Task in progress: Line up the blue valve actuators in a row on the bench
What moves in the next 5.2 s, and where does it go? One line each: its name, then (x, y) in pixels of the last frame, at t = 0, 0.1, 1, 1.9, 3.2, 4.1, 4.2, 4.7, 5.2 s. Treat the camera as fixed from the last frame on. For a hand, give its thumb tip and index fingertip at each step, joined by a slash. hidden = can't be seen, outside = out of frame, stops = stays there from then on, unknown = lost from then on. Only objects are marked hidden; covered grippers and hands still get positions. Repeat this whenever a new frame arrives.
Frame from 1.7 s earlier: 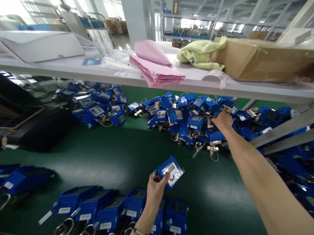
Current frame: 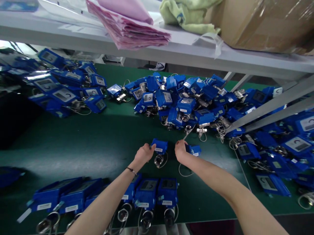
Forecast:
blue valve actuator: (49, 197) (49, 197) (49, 197) (49, 197) (49, 197) (49, 197) (49, 197) (49, 203) (39, 204)
blue valve actuator: (78, 199) (78, 199) (78, 199) (78, 199) (78, 199) (78, 199) (78, 199) (80, 204) (71, 203)
blue valve actuator: (100, 199) (100, 199) (100, 199) (100, 199) (100, 199) (100, 199) (100, 199) (101, 206) (91, 206)
blue valve actuator: (130, 190) (130, 190) (130, 190) (130, 190) (130, 190) (130, 190) (130, 190) (126, 195) (116, 192)
blue valve actuator: (146, 194) (146, 194) (146, 194) (146, 194) (146, 194) (146, 194) (146, 194) (149, 200) (142, 197)
blue valve actuator: (159, 147) (160, 146) (163, 151) hidden (194, 199) stops
blue valve actuator: (193, 151) (188, 149) (180, 151) (226, 199) (211, 204) stops
left hand: (155, 145)/(150, 149) (154, 143)/(150, 149) (162, 148)/(161, 149) unknown
right hand: (176, 155)/(174, 150) (173, 150)/(171, 142) (182, 149)/(181, 156) (234, 199)/(227, 194) (209, 179)/(211, 178) (148, 208)/(143, 182) (146, 206)/(137, 183) (140, 200)/(135, 183) (129, 199)/(124, 182)

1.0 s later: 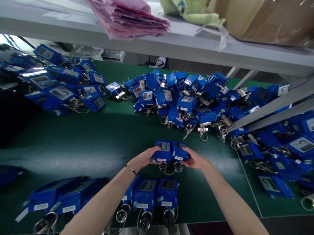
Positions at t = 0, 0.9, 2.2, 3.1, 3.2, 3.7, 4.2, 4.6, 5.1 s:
blue valve actuator: (47, 197) (47, 197) (47, 197) (47, 197) (47, 197) (45, 205) (35, 206) (34, 207) outside
blue valve actuator: (75, 199) (75, 199) (75, 199) (75, 199) (75, 199) (76, 206) (66, 205) (63, 207) (26, 210)
blue valve actuator: (97, 199) (97, 199) (97, 199) (97, 199) (97, 199) (97, 209) (86, 209) (81, 211) (40, 214)
blue valve actuator: (129, 190) (129, 190) (129, 190) (129, 190) (129, 190) (125, 196) (115, 193) (112, 195) (81, 195)
blue valve actuator: (146, 195) (146, 195) (146, 195) (146, 195) (146, 195) (149, 201) (142, 197) (138, 198) (109, 202)
blue valve actuator: (162, 151) hidden (194, 201) (193, 203) stops
blue valve actuator: (180, 151) (228, 203) (212, 206) stops
right hand: (182, 149)/(181, 157) (236, 203)/(228, 196) (210, 180)/(211, 179) (147, 210)/(141, 184) (145, 208)/(135, 184) (139, 201)/(134, 184) (128, 200)/(123, 183) (124, 203)/(122, 185) (96, 204)/(93, 183)

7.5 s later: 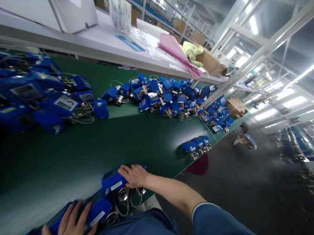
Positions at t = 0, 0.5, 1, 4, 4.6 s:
blue valve actuator: (97, 211) (85, 215) (71, 219) stops
blue valve actuator: (189, 147) (189, 147) (187, 146) (151, 166) (151, 166)
blue valve actuator: (198, 143) (198, 143) (195, 143) (160, 152) (160, 152)
blue valve actuator: (205, 140) (205, 140) (202, 140) (175, 151) (175, 151)
right hand: (123, 186)/(118, 170) (190, 138)/(191, 132) (201, 137)/(200, 139) unknown

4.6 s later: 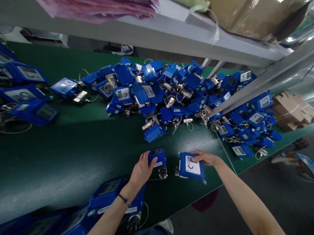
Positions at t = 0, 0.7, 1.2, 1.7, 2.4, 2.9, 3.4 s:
blue valve actuator: (157, 158) (156, 159) (157, 161) (161, 169) (174, 206) (166, 206) (161, 217)
blue valve actuator: (191, 166) (181, 159) (181, 164) (181, 162) (194, 187) (183, 183) (183, 196)
left hand: (155, 159)/(150, 152) (153, 150)/(150, 157) (156, 155)/(154, 159) (162, 169)/(158, 169) (168, 193)/(169, 197) (167, 215)/(166, 194) (161, 206)/(165, 190)
right hand: (193, 161)/(185, 159) (185, 154)/(194, 151) (184, 161)/(184, 158) (186, 162)/(182, 158) (196, 177)/(194, 184) (183, 170)/(185, 170) (181, 179)/(182, 176)

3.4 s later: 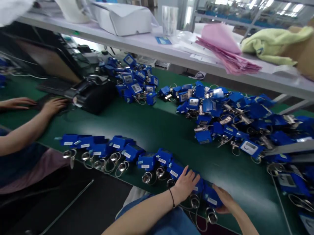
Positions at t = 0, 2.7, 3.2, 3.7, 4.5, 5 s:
blue valve actuator: (146, 163) (146, 163) (146, 163) (146, 163) (137, 157) (62, 135)
blue valve actuator: (163, 159) (163, 157) (159, 161) (160, 163) (167, 161) (122, 143)
left hand: (193, 184)/(200, 176) (4, 195)/(29, 183) (96, 191)/(109, 174) (117, 164)/(122, 149) (135, 160)/(140, 151) (52, 132)/(62, 128)
right hand: (213, 183)/(213, 185) (159, 162)/(164, 152) (155, 167)/(159, 154) (146, 169)/(149, 154) (169, 167)/(169, 155) (123, 145)/(124, 136)

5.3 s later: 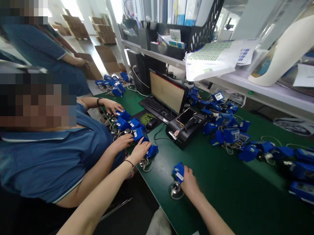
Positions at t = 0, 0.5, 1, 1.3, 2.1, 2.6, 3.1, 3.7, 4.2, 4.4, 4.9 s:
blue valve actuator: (151, 152) (148, 149) hidden hidden hidden (145, 145) (145, 145) (145, 145) hidden hidden hidden
blue valve actuator: (179, 173) (156, 154) hidden hidden hidden (158, 152) (158, 152) (158, 152) hidden hidden hidden
blue valve actuator: outside outside outside outside outside (203, 206) (169, 169) (165, 163) hidden hidden hidden
blue valve actuator: outside outside outside outside outside outside (186, 185) (182, 179) hidden hidden hidden
blue valve actuator: hidden hidden hidden outside outside outside (200, 196) (193, 183) stops
left hand: (147, 148)/(152, 145) (144, 147)/(151, 142) (200, 234)/(207, 216) outside outside outside/(228, 215) (177, 195)/(184, 172) (168, 175)/(184, 168) (203, 172)/(215, 165) (214, 156)/(222, 149) (234, 130)/(226, 127)
right hand: (186, 182)/(184, 167) (159, 167)/(163, 148) outside unknown

